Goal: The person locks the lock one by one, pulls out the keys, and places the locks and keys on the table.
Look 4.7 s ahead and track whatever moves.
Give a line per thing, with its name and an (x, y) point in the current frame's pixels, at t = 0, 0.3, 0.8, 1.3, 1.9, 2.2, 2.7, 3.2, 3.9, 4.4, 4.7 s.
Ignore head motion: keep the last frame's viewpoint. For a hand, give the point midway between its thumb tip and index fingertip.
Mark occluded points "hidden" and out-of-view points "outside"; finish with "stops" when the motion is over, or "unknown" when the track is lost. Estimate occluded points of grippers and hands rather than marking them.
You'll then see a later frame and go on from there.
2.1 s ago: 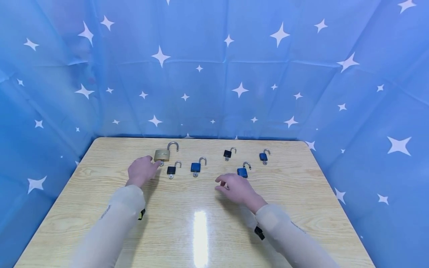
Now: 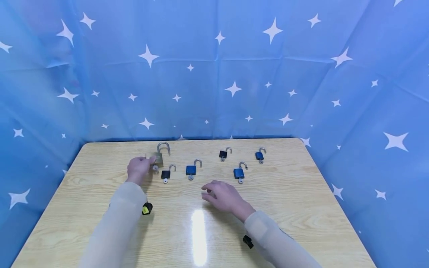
large brass padlock: (158, 159) (159, 159) (183, 176) (198, 186) (201, 188) (202, 189) (205, 192) stops
larger silver key: (156, 168) (158, 170) (180, 189) (196, 200) (199, 201) (201, 203) (203, 205) (206, 206) (206, 209) stops
left hand: (156, 159) (158, 159) (183, 176) (201, 186) (203, 188) (205, 189) (206, 191) (210, 196) (212, 200) stops
right hand: (207, 193) (209, 192) (215, 185) (220, 168) (220, 165) (218, 167) (209, 168) (208, 170) (208, 172) (208, 173) (209, 177)

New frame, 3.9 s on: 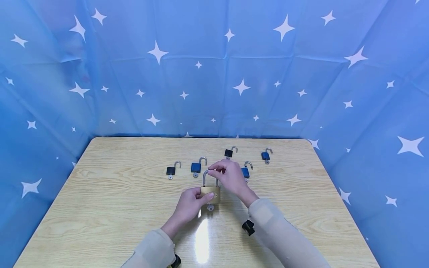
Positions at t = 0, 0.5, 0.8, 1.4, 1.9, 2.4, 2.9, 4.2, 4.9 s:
large brass padlock: (210, 193) (211, 193) (210, 193) (211, 195) (209, 193) (208, 193) (209, 194) (202, 184) (206, 181)
larger silver key: (210, 208) (211, 207) (210, 209) (211, 211) (210, 209) (209, 209) (209, 209) (202, 199) (208, 195)
left hand: (217, 199) (218, 197) (217, 198) (218, 199) (217, 197) (214, 197) (212, 196) (209, 186) (212, 182)
right hand: (213, 171) (213, 172) (214, 175) (215, 179) (215, 177) (215, 180) (212, 177) (221, 195) (214, 195)

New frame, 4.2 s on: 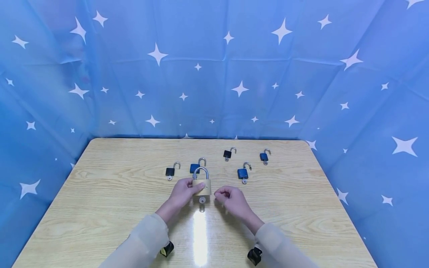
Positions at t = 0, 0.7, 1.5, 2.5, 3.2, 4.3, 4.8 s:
large brass padlock: (202, 185) (205, 182) (205, 181) (207, 182) (201, 177) (182, 192) (178, 194)
larger silver key: (202, 199) (207, 195) (206, 196) (209, 196) (208, 199) (206, 202) (204, 205)
left hand: (209, 187) (211, 182) (211, 182) (214, 181) (207, 177) (187, 194) (180, 196)
right hand: (221, 195) (214, 195) (212, 195) (215, 195) (213, 203) (212, 207) (210, 209)

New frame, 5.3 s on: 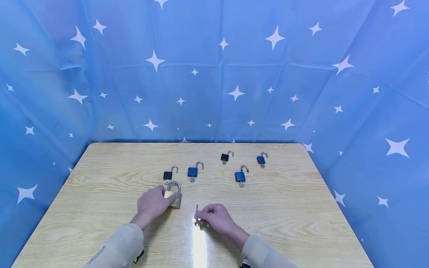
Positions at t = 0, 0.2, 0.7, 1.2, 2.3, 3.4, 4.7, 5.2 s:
larger silver key: (197, 212) (195, 214) (184, 217) (169, 221) stops
left hand: (176, 199) (175, 199) (174, 199) (164, 187) (160, 186) (165, 179) (172, 175) (174, 177)
right hand: (203, 217) (201, 218) (191, 220) (177, 224) (175, 224) (204, 207) (240, 191) (240, 191)

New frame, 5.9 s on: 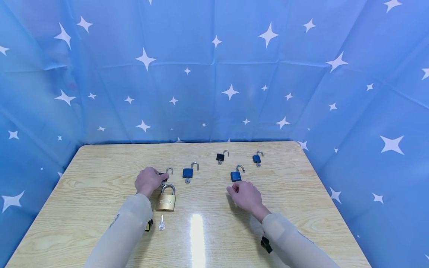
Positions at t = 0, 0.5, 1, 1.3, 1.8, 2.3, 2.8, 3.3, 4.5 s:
small black padlock: (163, 176) (163, 177) (158, 174) (163, 174) (180, 182) (196, 188) (201, 192) (203, 192) (205, 193)
small silver key: hidden (162, 184) (158, 180) (162, 182) (180, 190) (196, 197) (199, 200) (201, 201) (205, 203)
left hand: (167, 178) (165, 179) (161, 172) (166, 173) (185, 180) (201, 187) (206, 191) (207, 191) (211, 195)
right hand: (235, 192) (235, 192) (234, 192) (232, 193) (229, 191) (224, 180) (215, 179) (212, 179) (208, 181)

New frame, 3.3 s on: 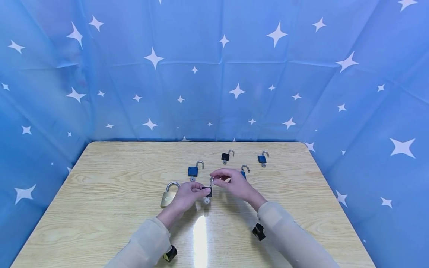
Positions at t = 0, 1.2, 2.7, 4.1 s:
right hand: (217, 178) (213, 180) (218, 183) (213, 198)

